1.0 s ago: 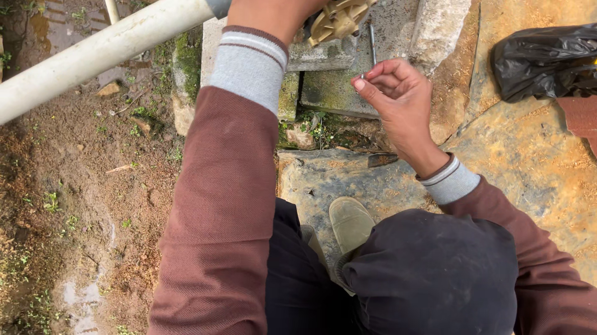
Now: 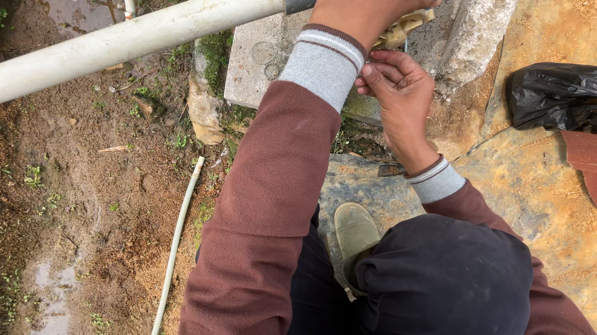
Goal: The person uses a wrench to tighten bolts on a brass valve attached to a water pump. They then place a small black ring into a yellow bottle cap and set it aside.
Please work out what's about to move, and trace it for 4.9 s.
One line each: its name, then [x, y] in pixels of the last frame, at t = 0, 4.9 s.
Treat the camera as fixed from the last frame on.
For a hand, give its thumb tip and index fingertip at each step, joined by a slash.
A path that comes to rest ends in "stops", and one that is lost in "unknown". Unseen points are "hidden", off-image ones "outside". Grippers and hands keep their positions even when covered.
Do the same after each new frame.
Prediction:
right hand: [366, 67]/[370, 54] [389, 124]/[395, 111]

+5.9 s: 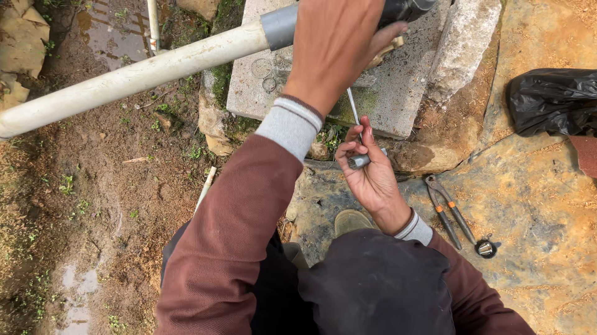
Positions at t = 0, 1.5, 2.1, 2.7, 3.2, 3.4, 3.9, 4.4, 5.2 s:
T-handle socket wrench: [357, 126] [354, 136] [357, 135] [354, 136] [357, 133] [368, 130] [370, 126] [363, 129] [371, 124]
small silver bolt: hidden [338, 75] [344, 74] [345, 69] [345, 69] [354, 67] [358, 59] [351, 66] [358, 62]
right hand: [371, 127]/[365, 118] [373, 184]/[394, 157] [365, 179]/[382, 160] [355, 180]/[379, 159] [362, 185]/[392, 156] [389, 159]/[379, 148] [385, 166]/[400, 151] [366, 177]/[395, 149] [406, 157]/[404, 138]

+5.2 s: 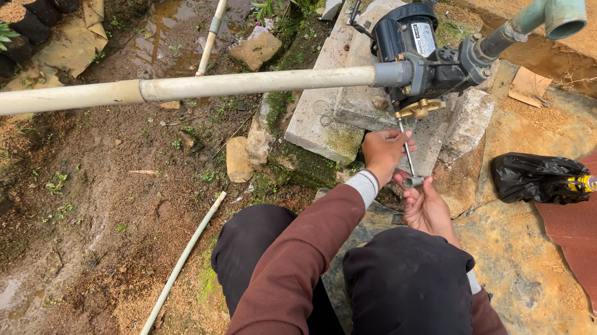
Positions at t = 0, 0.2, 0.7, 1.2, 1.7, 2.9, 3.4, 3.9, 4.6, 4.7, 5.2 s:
T-handle socket wrench: [407, 153] [407, 154] [406, 156] [404, 154] [408, 152] [423, 172] [415, 191] [415, 198] stops
small silver bolt: [397, 115] [395, 117] [395, 118] [396, 115] [398, 116] [377, 123] stops
left hand: [409, 134]/[403, 135] [407, 134]/[403, 137] [407, 133]/[402, 135] [408, 133]/[403, 136] [410, 133]/[404, 136] [400, 146]/[396, 145] [399, 153]/[398, 145] [400, 153]/[401, 145] [398, 156]/[399, 146] [398, 155]/[399, 146] [399, 149]/[399, 140]
right hand: [428, 180]/[420, 173] [414, 187]/[439, 170] [414, 185]/[424, 173] [424, 178]/[418, 169] [425, 180]/[422, 167] [417, 197]/[420, 181] [429, 221]/[435, 208] [463, 305]/[465, 304] [460, 304]/[464, 305] [464, 305]/[467, 306] [468, 304]/[471, 302]

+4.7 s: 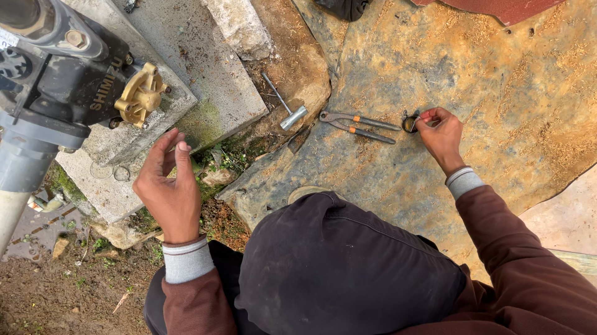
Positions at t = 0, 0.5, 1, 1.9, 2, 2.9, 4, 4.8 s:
small silver bolt: [423, 120] [420, 120] [288, 88] [135, 80] [134, 81] [126, 76] [150, 77] [157, 57]
left hand: [182, 144]/[173, 131] [169, 147]/[159, 134] [117, 162]/[98, 144] [70, 173]/outside [69, 174]/outside [65, 176]/outside [90, 177]/outside [78, 174]/outside
right hand: [420, 122]/[423, 119] [419, 123]/[420, 117] [300, 98]/[300, 86] [163, 83]/[153, 69] [162, 82]/[153, 68] [147, 70]/[153, 77] [160, 67]/[178, 74] [168, 38]/[178, 63]

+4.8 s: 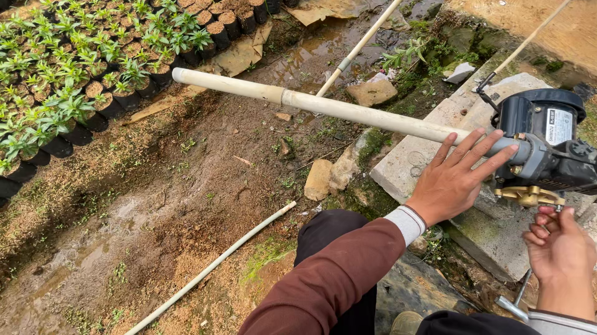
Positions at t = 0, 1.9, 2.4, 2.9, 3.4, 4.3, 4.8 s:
T-handle socket wrench: [523, 287] hidden hidden [543, 262] [571, 258] [581, 217] [579, 214]
small silver bolt: [559, 207] hidden [553, 187] [553, 187] [553, 187] [562, 178] [560, 181]
left hand: [471, 174]/[511, 152] [455, 175]/[463, 157] [466, 158]/[509, 135] [479, 155]/[513, 130] [480, 150]/[516, 122] [482, 150]/[522, 121] [484, 150]/[524, 121]
right hand: [566, 209]/[542, 214] [462, 150]/[453, 162] [521, 225]/[531, 213] [519, 288]/[532, 278] [559, 262]/[560, 267] [558, 225]/[571, 215] [555, 230]/[574, 214]

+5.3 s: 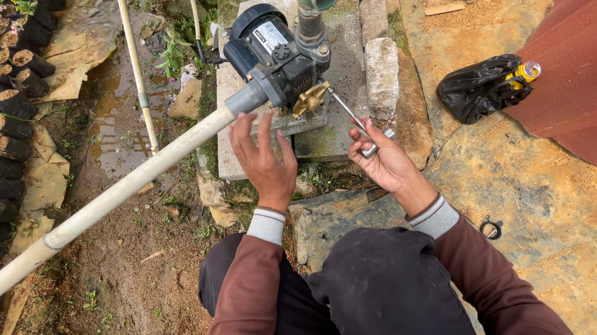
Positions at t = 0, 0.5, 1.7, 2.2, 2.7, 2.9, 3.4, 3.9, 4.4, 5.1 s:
left hand: [279, 133]/[270, 113] [350, 114]/[361, 115] [353, 107]/[362, 110] [355, 105]/[363, 106] [356, 103]/[368, 106] [356, 102]/[368, 105] [356, 101]/[365, 105] [359, 101]/[366, 105] [360, 98]/[367, 102] [362, 98]/[373, 102]
right hand: [371, 121]/[355, 124] [381, 138]/[394, 115] [380, 140]/[398, 103] [374, 164]/[377, 123] [396, 134]/[413, 109] [369, 158]/[396, 115] [373, 162]/[389, 124] [377, 150]/[410, 104] [374, 147]/[414, 105] [389, 142]/[399, 123]

